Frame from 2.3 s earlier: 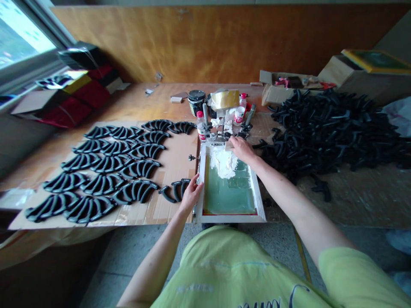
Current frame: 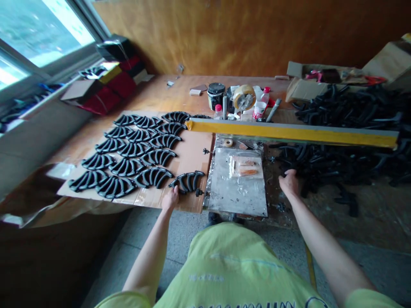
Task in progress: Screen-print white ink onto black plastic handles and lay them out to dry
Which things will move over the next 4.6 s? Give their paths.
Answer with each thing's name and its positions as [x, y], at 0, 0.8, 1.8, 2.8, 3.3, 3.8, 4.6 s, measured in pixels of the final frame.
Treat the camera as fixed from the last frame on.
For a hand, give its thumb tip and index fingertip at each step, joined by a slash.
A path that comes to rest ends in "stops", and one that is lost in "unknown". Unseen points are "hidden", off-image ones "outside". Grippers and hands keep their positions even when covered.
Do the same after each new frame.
screen printing frame with green mesh: [276, 135] [248, 175] [242, 181] [266, 151] [251, 137] [251, 137] [250, 172]
small ink-stained squeegee: hidden [247, 129] [243, 171] [250, 123] stops
black plastic handle: [286, 172] hidden hidden [246, 165] [221, 181] [170, 189] [170, 189]
left hand: [178, 186]/[178, 193] [205, 158]/[214, 162] [214, 180]/[213, 174] [201, 135]/[210, 137] [223, 182]/[228, 189] [178, 193]/[177, 203] [203, 150]/[214, 156]
right hand: [279, 176]/[284, 171] [272, 157]/[268, 154] [246, 172]/[243, 174] [281, 141]/[280, 139] [233, 190]/[230, 187] [300, 188]/[305, 187] unknown

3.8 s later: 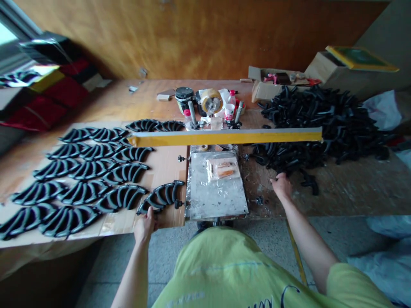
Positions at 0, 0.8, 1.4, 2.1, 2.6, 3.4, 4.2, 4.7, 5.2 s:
screen printing frame with green mesh: [223, 139] [225, 174] [222, 182] [222, 182] [241, 140] [231, 131] stops
small ink-stained squeegee: [216, 124] [216, 124] [214, 171] [214, 143] [215, 126] stops
black plastic handle: [144, 208] [134, 212] [134, 212] [134, 212] [134, 212] hidden hidden hidden hidden
black plastic handle: [280, 175] hidden hidden hidden [221, 169] [172, 201] [161, 208] [142, 220] [136, 224]
left hand: [153, 210]/[155, 221] [169, 162]/[184, 164] [192, 187]/[189, 181] [188, 183]/[186, 176] [166, 137]/[180, 139] [174, 201]/[177, 204] [164, 205]/[168, 210] [142, 216]/[149, 220] [137, 220]/[142, 227]

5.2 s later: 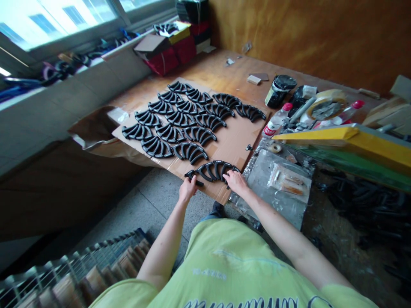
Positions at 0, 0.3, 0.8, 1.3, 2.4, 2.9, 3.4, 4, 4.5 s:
black plastic handle: [194, 179] [193, 176] [196, 173] [196, 173] [196, 173] [196, 173] [198, 172] [231, 158] [234, 159]
bunch of black plastic handles: [217, 170] [216, 167] [215, 164] [215, 164] [244, 123] stops
left hand: [195, 176]/[195, 183] [197, 175]/[198, 186] [206, 176]/[205, 173] [209, 175]/[207, 171] [236, 125]/[234, 126] [227, 139]/[228, 138] [201, 179]/[204, 181] [232, 163]/[229, 164] [215, 168]/[213, 166]
right hand: [224, 175]/[228, 175] [223, 173]/[226, 169] [216, 176]/[214, 168] [216, 173]/[216, 172] [242, 126]/[240, 128] [240, 132]/[239, 126] unknown

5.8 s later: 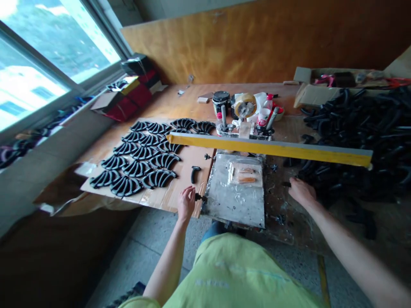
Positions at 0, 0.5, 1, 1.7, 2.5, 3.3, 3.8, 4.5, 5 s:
screen printing frame with green mesh: [263, 149] [263, 149] [263, 149] [240, 182] [237, 185] [237, 187] [235, 185] [249, 148] [249, 148]
small ink-stained squeegee: [245, 130] [245, 130] [245, 130] [245, 130] [241, 162] [235, 166] [241, 139] [242, 132] [242, 132]
black plastic handle: [289, 184] [251, 174] [240, 173] hidden hidden hidden hidden [243, 173] [218, 180]
left hand: [194, 190]/[195, 189] [196, 180]/[198, 179] [198, 165]/[200, 163] [198, 162]/[209, 167] [213, 181]/[212, 175] [212, 181]/[212, 175] [206, 170]/[209, 168] [213, 163]/[218, 166] [215, 183]/[216, 190]
right hand: [294, 187]/[291, 184] [256, 173]/[260, 172] [244, 174]/[242, 166] [273, 165]/[272, 165] [244, 167]/[242, 166] [238, 169]/[237, 168] [247, 141]/[248, 128] [255, 174]/[254, 170] [262, 191]/[254, 189]

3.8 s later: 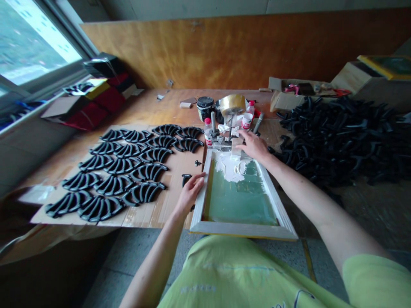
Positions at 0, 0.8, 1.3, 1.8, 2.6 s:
screen printing frame with green mesh: [237, 190] [254, 154] [254, 154] [254, 154] [241, 188]
black plastic handle: hidden [236, 176] [215, 186] [185, 201] hidden
left hand: [204, 178]/[205, 175] [211, 170]/[214, 172] [212, 190]/[212, 196] [185, 204]/[180, 209] [199, 171]/[206, 171]
right hand: [238, 145]/[239, 133] [247, 175]/[246, 171] [257, 191]/[249, 190] [265, 181]/[263, 177] [268, 162]/[263, 158]

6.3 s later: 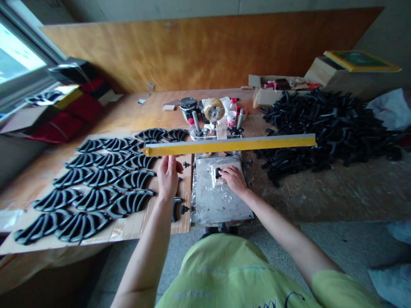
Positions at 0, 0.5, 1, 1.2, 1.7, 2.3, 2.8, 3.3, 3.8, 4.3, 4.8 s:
screen printing frame with green mesh: [228, 146] [223, 179] [221, 186] [221, 185] [221, 186] [230, 149] [226, 147] [226, 147] [231, 145] [222, 183] [223, 186]
small ink-stained squeegee: [222, 132] [222, 132] [220, 161] [219, 177] [214, 163] [216, 133] [216, 133] [216, 133] [216, 133] [216, 133] [215, 157]
black plastic handle: [221, 174] hidden hidden hidden hidden [225, 173] [162, 203] [159, 213] [149, 212] stops
black plastic handle: hidden hidden hidden hidden hidden hidden hidden [254, 169] [221, 175] hidden hidden
left hand: [173, 155]/[180, 160] [178, 171]/[190, 174] [197, 189]/[195, 182] [197, 189]/[194, 182] [196, 188]/[194, 181] [178, 151]/[186, 151] [167, 204]/[172, 211] [162, 199]/[161, 207] [174, 148]/[183, 158] [182, 177]/[191, 176] [196, 190]/[194, 185]
right hand: [221, 177]/[218, 174] [252, 152]/[249, 147] [225, 164]/[222, 165] [227, 179]/[224, 181] [219, 169]/[216, 164] [234, 171]/[233, 166] [258, 180]/[249, 179] [257, 172]/[252, 167] [222, 178]/[218, 176] unknown

